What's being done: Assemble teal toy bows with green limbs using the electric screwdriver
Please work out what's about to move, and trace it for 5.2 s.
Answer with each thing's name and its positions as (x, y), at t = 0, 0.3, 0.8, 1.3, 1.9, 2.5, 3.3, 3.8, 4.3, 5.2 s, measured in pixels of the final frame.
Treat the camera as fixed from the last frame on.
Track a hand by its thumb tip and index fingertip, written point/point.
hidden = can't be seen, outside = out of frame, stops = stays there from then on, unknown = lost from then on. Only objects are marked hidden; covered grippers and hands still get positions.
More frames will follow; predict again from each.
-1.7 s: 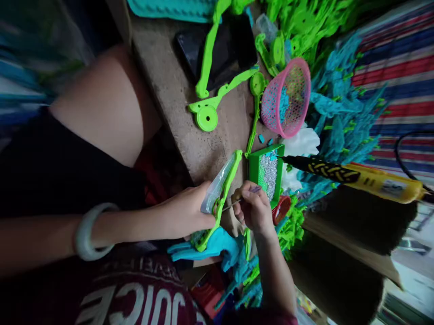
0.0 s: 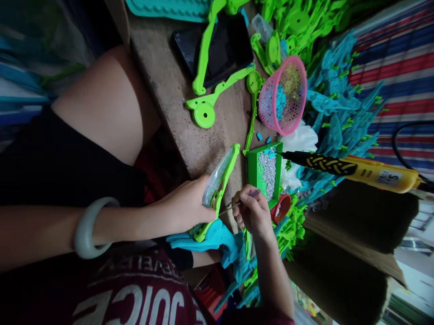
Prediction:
right hand: (240, 191)/(239, 199) (246, 192)/(243, 200) (246, 198)/(242, 204) (239, 189)/(235, 197) (242, 192)/(238, 198) (242, 195)/(239, 202) (243, 194)/(240, 200) (239, 196)/(234, 201) (241, 204)/(236, 204) (237, 198)/(235, 201)

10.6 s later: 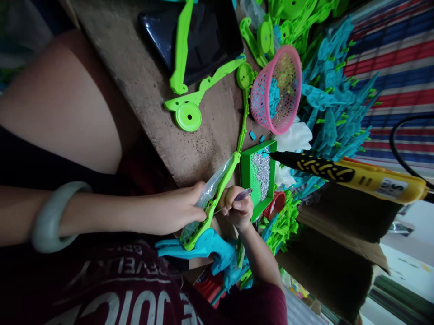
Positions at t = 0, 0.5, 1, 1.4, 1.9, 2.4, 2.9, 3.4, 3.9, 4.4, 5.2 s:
teal toy bow with green limb: (205, 241) (201, 240) (198, 239) (209, 235) (211, 233) (218, 233) (206, 247) (241, 286) outside outside outside
small purple-handled screwdriver: (234, 200) (236, 201) (227, 211) (236, 199) (233, 188) (244, 204) (254, 204) stops
right hand: (232, 200)/(228, 206) (232, 203)/(228, 209) (219, 209)/(218, 213) (231, 196)/(230, 202) (222, 193)/(225, 201) (256, 200)/(248, 206) (268, 208)/(266, 193) (220, 284)/(249, 286) outside outside outside

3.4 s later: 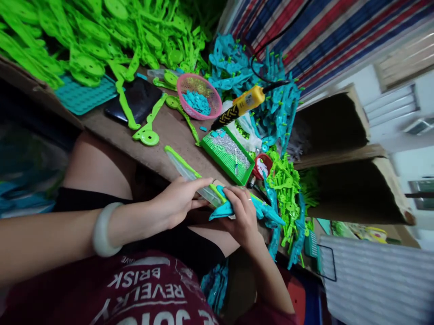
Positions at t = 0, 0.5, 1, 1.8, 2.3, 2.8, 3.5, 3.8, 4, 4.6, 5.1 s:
teal toy bow with green limb: (222, 197) (244, 212) (242, 222) (252, 229) (248, 240) (248, 238) (209, 192) (216, 194) (213, 197) (187, 185) (198, 186)
left hand: (216, 179)/(215, 183) (225, 222)/(230, 192) (224, 227)/(232, 210) (241, 240)/(248, 226) (231, 254)/(248, 244) (235, 257)/(250, 246) (197, 191)/(200, 186) (204, 198)/(202, 191) (203, 195)/(201, 192) (168, 188)/(165, 163) (190, 197)/(201, 195)
right hand: (218, 211)/(221, 190) (239, 224)/(255, 203) (240, 241)/(251, 216) (250, 248)/(263, 225) (239, 256)/(256, 234) (240, 253)/(257, 236) (195, 209)/(197, 197) (196, 218)/(200, 212) (193, 223)/(199, 215) (248, 218)/(254, 209) (228, 113)/(230, 101)

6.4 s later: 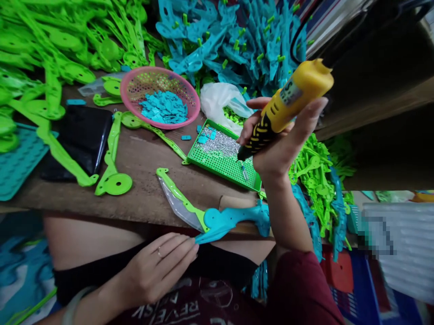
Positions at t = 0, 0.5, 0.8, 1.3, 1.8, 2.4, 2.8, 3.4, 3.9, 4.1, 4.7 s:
yellow and black electric screwdriver: (285, 107) (283, 123) (287, 130) (271, 129) (258, 131) (262, 128) (193, 135) (214, 128) (279, 163) (348, 113) (254, 132)
left hand: (185, 259)/(198, 249) (228, 183)/(233, 174) (204, 178)/(217, 170) (227, 181)/(224, 164) (194, 246)/(210, 232) (202, 245)/(216, 228) (204, 241)/(215, 225) (169, 211)/(166, 197) (169, 193)/(171, 192) (220, 168)/(220, 164) (188, 246)/(206, 233)
right hand: (320, 98)/(248, 108) (247, 130)/(260, 113) (259, 134)/(267, 125) (246, 124)/(250, 113) (235, 128)/(242, 124) (237, 122)/(245, 117) (136, 142)/(150, 130) (137, 137)/(150, 118) (178, 178)/(193, 140) (285, 102)/(311, 92) (232, 128)/(244, 119)

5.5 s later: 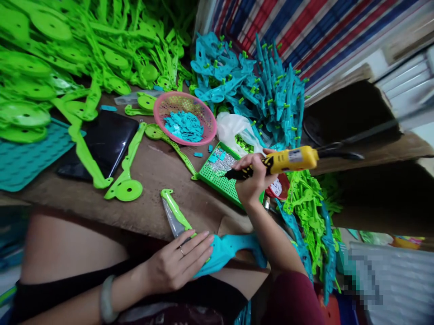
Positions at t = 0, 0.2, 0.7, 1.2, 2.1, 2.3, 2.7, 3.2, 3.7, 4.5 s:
teal toy bow with green limb: (214, 247) (214, 247) (217, 244) (216, 249) (212, 250) (210, 250) (211, 260) (208, 264) (215, 249) (214, 243)
yellow and black electric screwdriver: (277, 162) (239, 169) (197, 158) (224, 162) (276, 170) (260, 214) (237, 222) (220, 227) (264, 159) (299, 210)
left hand: (198, 263)/(212, 249) (198, 259)/(212, 246) (202, 258)/(212, 245) (195, 260)/(212, 249) (193, 266)/(209, 253) (192, 269)/(208, 254) (193, 267)/(206, 256) (193, 266)/(204, 258) (191, 268)/(209, 256) (196, 258)/(203, 244)
right hand: (250, 156)/(259, 150) (208, 167)/(221, 152) (155, 167)/(170, 156) unknown

